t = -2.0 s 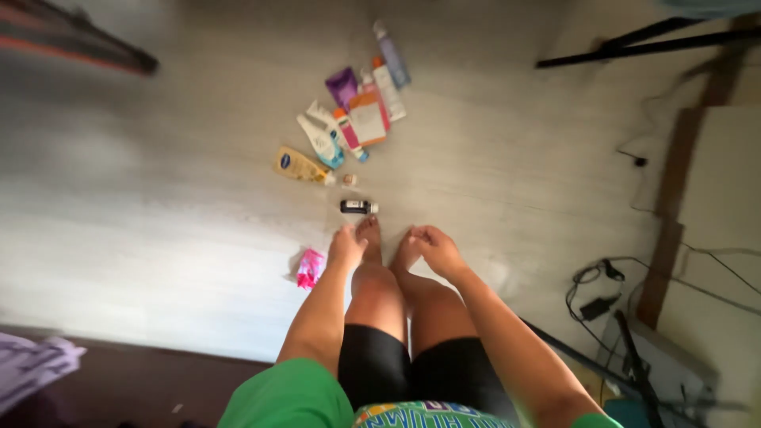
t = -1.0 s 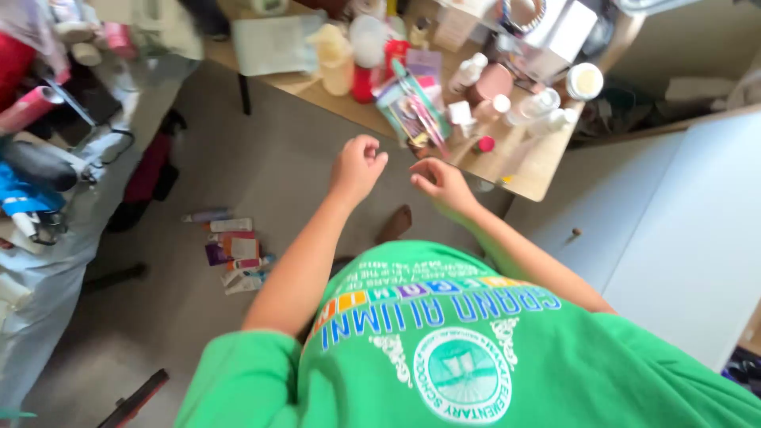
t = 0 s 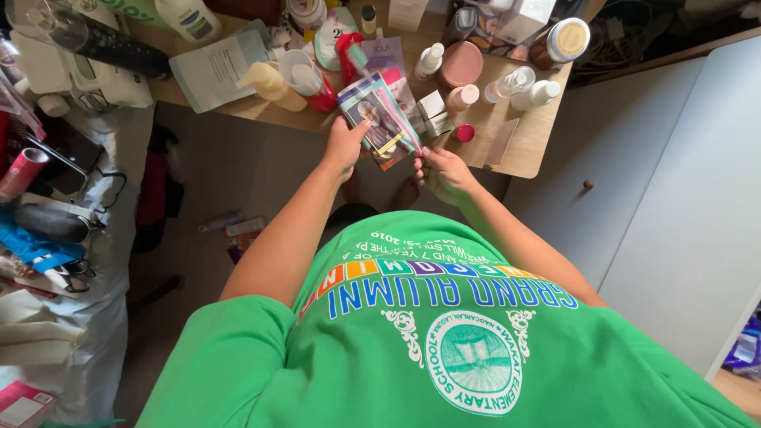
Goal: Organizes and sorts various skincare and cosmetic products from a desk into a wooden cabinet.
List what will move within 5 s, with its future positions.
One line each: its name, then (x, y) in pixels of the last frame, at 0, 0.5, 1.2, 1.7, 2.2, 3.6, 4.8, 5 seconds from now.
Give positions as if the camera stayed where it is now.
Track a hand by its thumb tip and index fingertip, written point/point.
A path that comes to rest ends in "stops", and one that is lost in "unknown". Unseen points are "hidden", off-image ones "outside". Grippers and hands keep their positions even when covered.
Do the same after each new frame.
stack of booklets and packets with a portrait cover: (378, 119) (389, 122) (400, 91) (405, 80) (550, 46) stops
small white box with red trim: (430, 106) (430, 106) (430, 106) (430, 106) (430, 106) (466, 69) (498, 147) (497, 148)
slim green box with white barcode end: (438, 125) (438, 125) (438, 125) (438, 125) (438, 125) (503, 117) (636, 80) (636, 80)
left hand: (368, 119)/(368, 115) (377, 129)/(369, 119) (384, 101)/(378, 97) (388, 94)/(364, 96) (457, 117)/(465, 88) (495, 75)/(495, 43) (567, 157)/(573, 107) (565, 158)/(569, 109)
right hand: (424, 149)/(418, 154) (442, 146)/(435, 152) (443, 128)/(438, 133) (445, 136)/(447, 149) (461, 153)/(456, 152) (500, 119)/(522, 101) (530, 149)/(551, 121) (528, 153)/(549, 124)

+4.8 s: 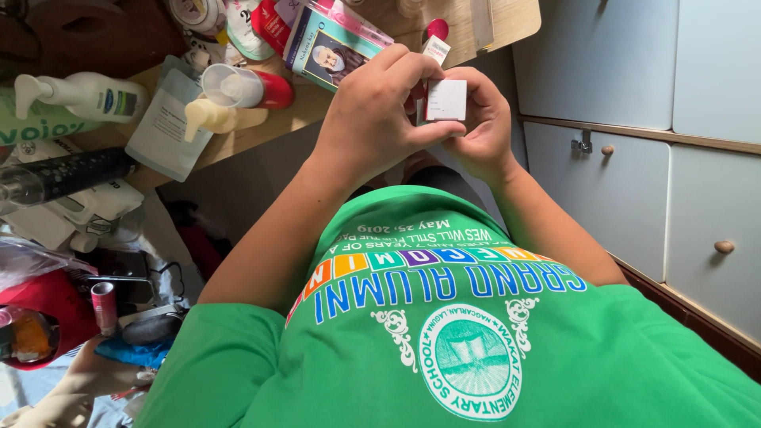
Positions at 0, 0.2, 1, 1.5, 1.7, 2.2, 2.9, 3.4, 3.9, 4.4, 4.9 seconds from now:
small white box with red trim: (445, 101) (445, 103) (446, 103) (452, 107) (451, 109) (451, 109) (450, 110) (451, 112) (443, 110) (401, 111) (349, 118)
slim green box with white barcode end: (435, 50) (435, 50) (435, 50) (435, 50) (435, 50) (435, 50) (435, 50) (435, 50) (435, 50) (368, 91) (314, 124)
left hand: (459, 130)/(434, 78) (458, 132)/(432, 81) (461, 131)/(430, 85) (460, 138)/(441, 85) (458, 137)/(442, 85) (460, 138)/(443, 85) (460, 139)/(441, 86) (458, 142)/(443, 89) (455, 139)/(429, 90) (412, 142)/(381, 96) (361, 150)/(322, 109)
right hand: (433, 126)/(443, 84) (433, 132)/(442, 88) (433, 132)/(434, 90) (434, 134)/(444, 87) (436, 137)/(449, 86) (438, 138)/(452, 86) (434, 138)/(446, 91) (434, 141)/(449, 91) (431, 136)/(441, 98) (391, 137)/(399, 87) (350, 146)/(349, 98)

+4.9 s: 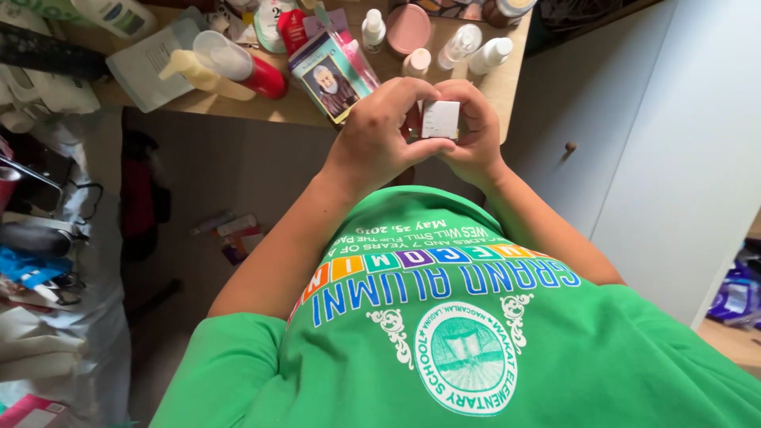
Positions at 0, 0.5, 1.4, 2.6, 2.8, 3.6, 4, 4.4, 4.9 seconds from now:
small white box with red trim: (440, 120) (454, 99) (352, 139) (271, 269) (265, 280) (281, 251) (315, 220) (379, 178) (381, 162)
slim green box with white barcode end: (440, 111) (388, 118) hidden (355, 122) stops
left hand: (452, 150)/(434, 101) (390, 116)/(366, 124) (235, 203)/(287, 215) (291, 289)/(237, 268) (291, 288)/(227, 281) (297, 293)/(213, 266) (324, 237)/(304, 217) (381, 194)/(363, 163) (376, 176)/(360, 151)
right hand: (427, 145)/(438, 103) (430, 127)/(450, 86) (348, 168)/(343, 129) (282, 240)/(264, 260) (275, 255)/(259, 265) (291, 237)/(273, 249) (341, 224)/(322, 201) (401, 191)/(384, 165) (397, 176)/(376, 148)

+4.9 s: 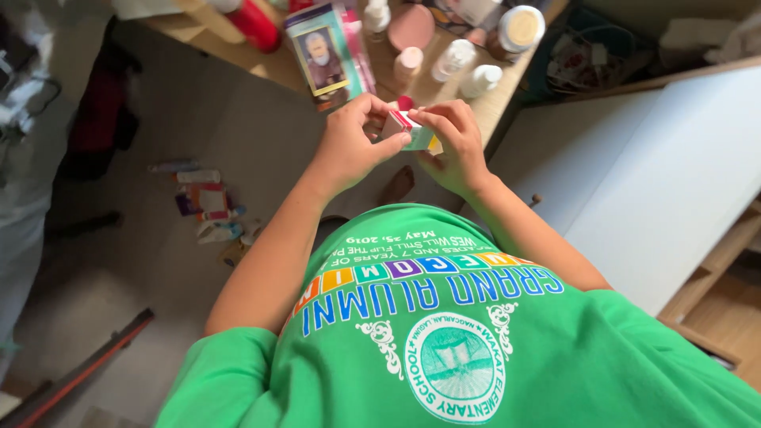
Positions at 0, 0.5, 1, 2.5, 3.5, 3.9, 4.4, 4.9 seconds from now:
small white box with red trim: (410, 130) (242, 188) (218, 252) hidden hidden hidden hidden hidden
small red jar with green label: (404, 103) (404, 103) (404, 103) (404, 103) (404, 103) (465, 57) (540, 1) (449, 12)
left hand: (404, 140)/(393, 112) (236, 197)/(226, 178) (220, 252)/(216, 255) (284, 235)/(279, 230) (493, 55)/(490, 7) (482, 35)/(483, 25) (511, 11)/(501, 24) (427, 1)/(439, 47)
right hand: (416, 151)/(410, 114) (261, 197)/(229, 174) (234, 248)/(214, 230) (306, 212)/(304, 195) (524, 90)/(532, 80) (487, 76)/(517, 65) (503, 87)/(525, 75) (449, 120)/(463, 121)

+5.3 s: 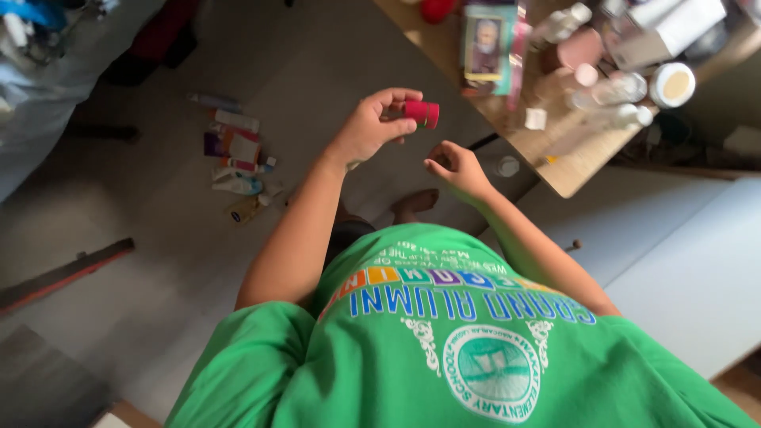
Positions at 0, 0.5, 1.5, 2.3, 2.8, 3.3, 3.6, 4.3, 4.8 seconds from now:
small red jar with green label: (420, 114) (382, 128) (340, 124) (344, 119) (435, 120) (539, 133) (534, 142) (523, 161) (523, 161)
left hand: (414, 123)/(420, 100) (366, 100)/(349, 126) (290, 138)/(309, 98) (308, 140)/(317, 99) (435, 134)/(445, 106) (574, 144)/(592, 123) (561, 112)/(565, 111) (608, 9)/outside outside
right hand: (425, 165)/(431, 163) (385, 150)/(377, 117) (324, 161)/(343, 118) (342, 146)/(337, 127) (461, 136)/(446, 136) (570, 176)/(568, 165) (588, 164)/(593, 161) (625, 146)/(645, 138) (656, 151)/(675, 144)

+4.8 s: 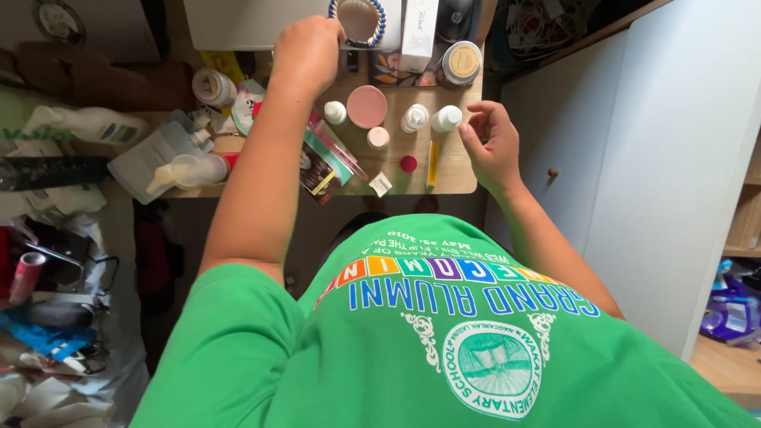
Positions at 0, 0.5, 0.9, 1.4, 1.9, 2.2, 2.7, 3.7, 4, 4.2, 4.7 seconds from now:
tall cream cosmetic box: hidden hidden (301, 74) (286, 33) (519, 162) (652, 218) outside outside outside outside outside
left hand: (331, 43)/(339, 41) (342, 77)/(342, 50) (261, 46)/(261, 56) (268, 43)/(269, 24) (523, 134)/(526, 121) (623, 241)/(638, 214) outside outside outside stops
right hand: (461, 127)/(470, 110) (463, 122)/(471, 106) (462, 125)/(472, 142) (471, 130)/(476, 127) (534, 152)/(530, 123) (687, 215)/(685, 199) outside outside outside outside outside

